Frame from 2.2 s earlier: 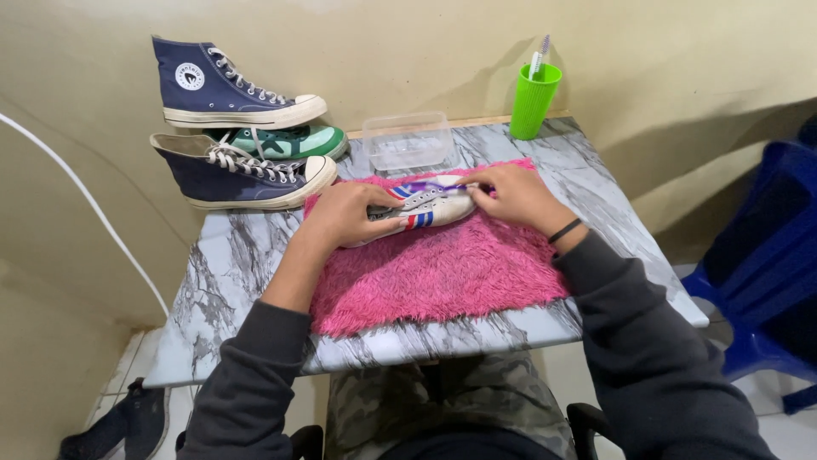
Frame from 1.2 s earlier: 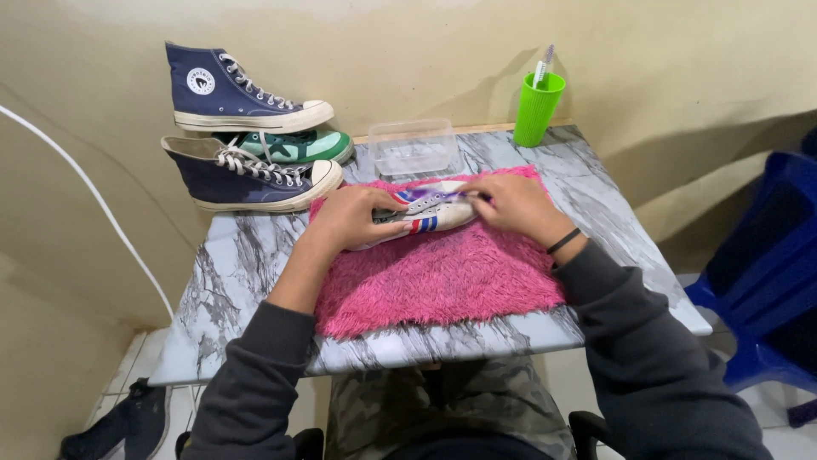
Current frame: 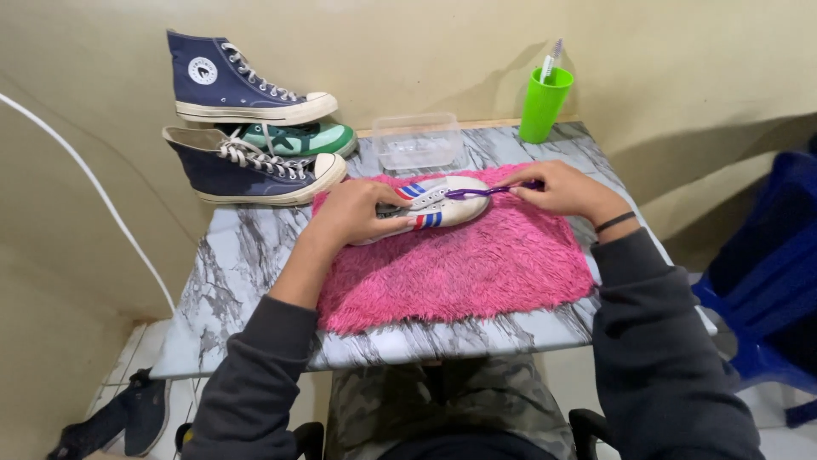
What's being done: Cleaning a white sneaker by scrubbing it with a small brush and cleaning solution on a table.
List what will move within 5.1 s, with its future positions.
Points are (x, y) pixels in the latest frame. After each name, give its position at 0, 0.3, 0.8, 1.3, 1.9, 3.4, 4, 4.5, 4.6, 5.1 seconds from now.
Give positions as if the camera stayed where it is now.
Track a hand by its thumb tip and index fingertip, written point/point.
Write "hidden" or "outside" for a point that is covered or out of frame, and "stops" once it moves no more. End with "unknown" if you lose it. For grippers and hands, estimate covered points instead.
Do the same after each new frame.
purple toothbrush: (493, 190) (500, 173) (486, 186) (491, 185) (480, 179) (476, 183) (440, 202) (469, 186) (482, 183) (492, 180)
left hand: (410, 225)/(410, 206) (411, 224)/(411, 206) (410, 223)/(410, 205) (411, 224)/(411, 206) (412, 223)/(410, 206) (411, 224)/(411, 206) (405, 189)/(397, 210) stops
right hand: (510, 192)/(496, 186) (521, 178)/(511, 172) (505, 189)/(498, 180) (513, 188)/(500, 181) (501, 186)/(491, 177) (488, 191)/(478, 182) (455, 211)/(444, 202) (488, 194)/(476, 184) (501, 191)/(487, 179) (513, 183)/(502, 175)

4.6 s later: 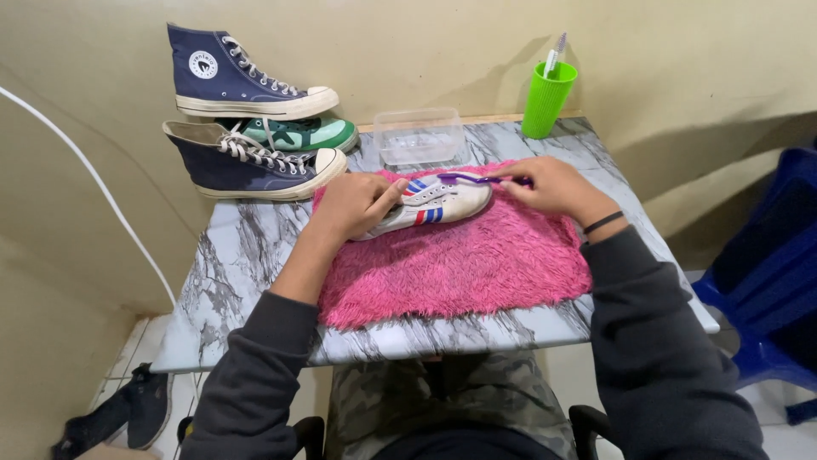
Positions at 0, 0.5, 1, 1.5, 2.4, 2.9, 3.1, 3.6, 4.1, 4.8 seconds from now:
left hand: (404, 184)/(395, 207) (407, 187)/(393, 208) (407, 187)/(392, 208) (406, 187)/(392, 207) (405, 188)/(393, 206) (406, 188)/(395, 207) (406, 187)/(395, 207) (406, 188)/(394, 206) (406, 189)/(394, 207) (409, 200)/(398, 206)
right hand: (502, 187)/(488, 175) (515, 179)/(504, 171) (506, 181)/(496, 175) (505, 179)/(494, 171) (501, 181)/(495, 173) (502, 178)/(497, 170) (501, 178)/(496, 170) (501, 179)/(496, 170) (499, 183)/(493, 174) (496, 185)/(488, 175)

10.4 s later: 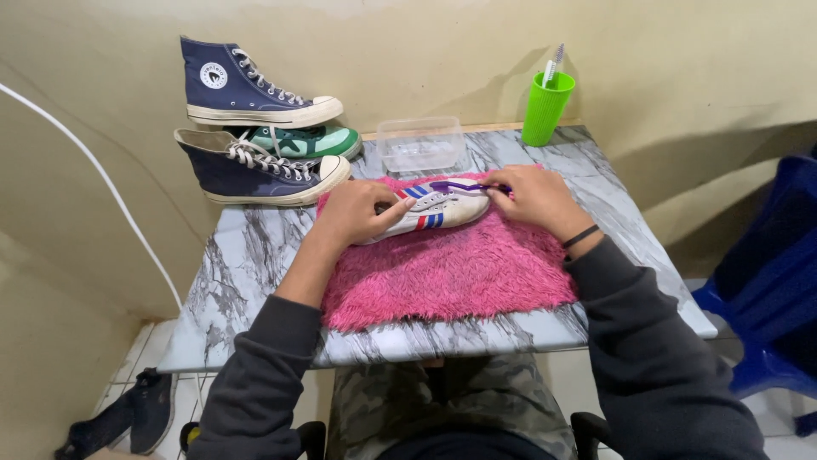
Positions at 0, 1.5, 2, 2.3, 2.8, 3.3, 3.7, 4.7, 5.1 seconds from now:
purple toothbrush: (470, 187) (463, 193) (450, 201) (476, 204) (508, 204) (485, 204) (478, 210) (488, 204) (494, 197)
right hand: (488, 193)/(483, 185) (481, 204)/(472, 193) (472, 208)/(459, 199) (496, 208)/(479, 199) (513, 199)/(512, 194) (496, 198)/(497, 188) (492, 204)/(494, 192) (499, 202)/(500, 197) (505, 196)/(507, 195)

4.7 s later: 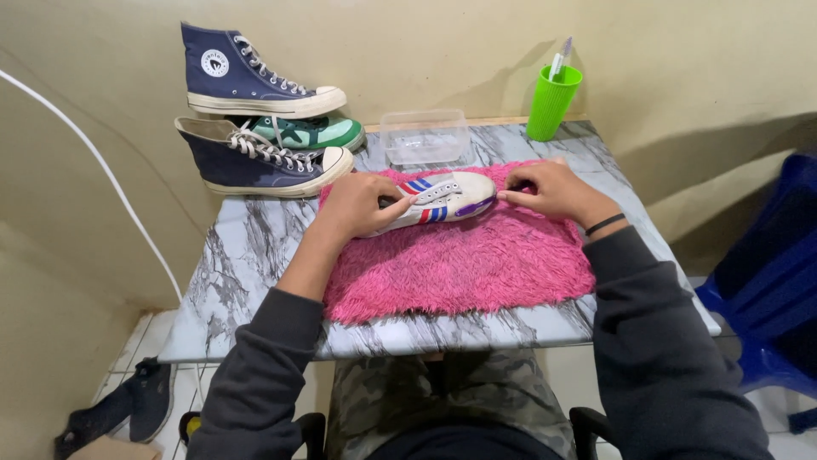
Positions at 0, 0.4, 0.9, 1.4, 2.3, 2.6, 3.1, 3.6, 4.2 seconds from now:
purple toothbrush: (492, 198) (498, 192) (495, 180) (476, 180) (464, 183) (486, 175) (492, 175) (487, 182) (468, 187)
right hand: (503, 197)/(503, 192) (509, 190)/(510, 190) (505, 178)/(515, 177) (488, 182)/(495, 183) (478, 192)/(474, 183) (503, 181)/(495, 172) (507, 182)/(500, 173) (502, 190)/(493, 180) (485, 194)/(477, 184)

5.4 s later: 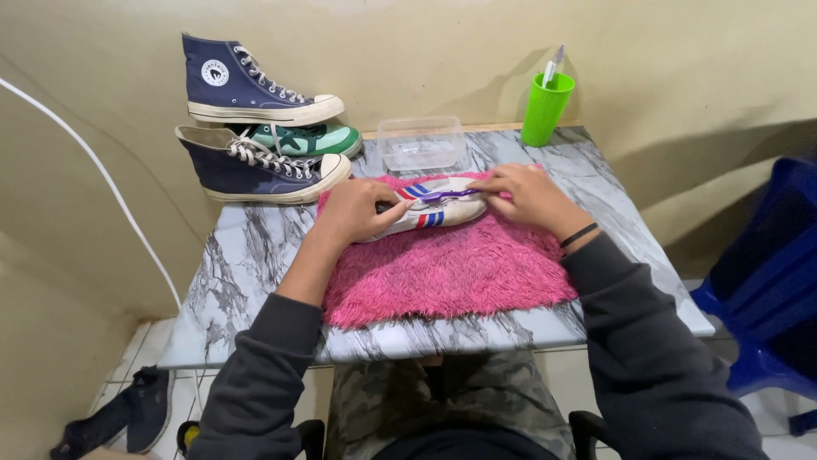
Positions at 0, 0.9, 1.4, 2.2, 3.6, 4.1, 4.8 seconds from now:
purple toothbrush: (461, 193) (452, 196) (467, 181) (473, 188) (471, 186) (467, 183) (499, 188)
left hand: (410, 207)/(403, 209) (409, 208)/(401, 209) (409, 208)/(402, 209) (409, 208)/(401, 209) (414, 224)/(415, 206) (408, 224)/(410, 209) (407, 224)/(410, 209)
right hand: (486, 197)/(472, 188) (482, 204)/(463, 194) (488, 187)/(479, 179) (497, 192)/(484, 185) (497, 192)/(488, 185) (486, 195)/(477, 185) (514, 197)/(502, 187)

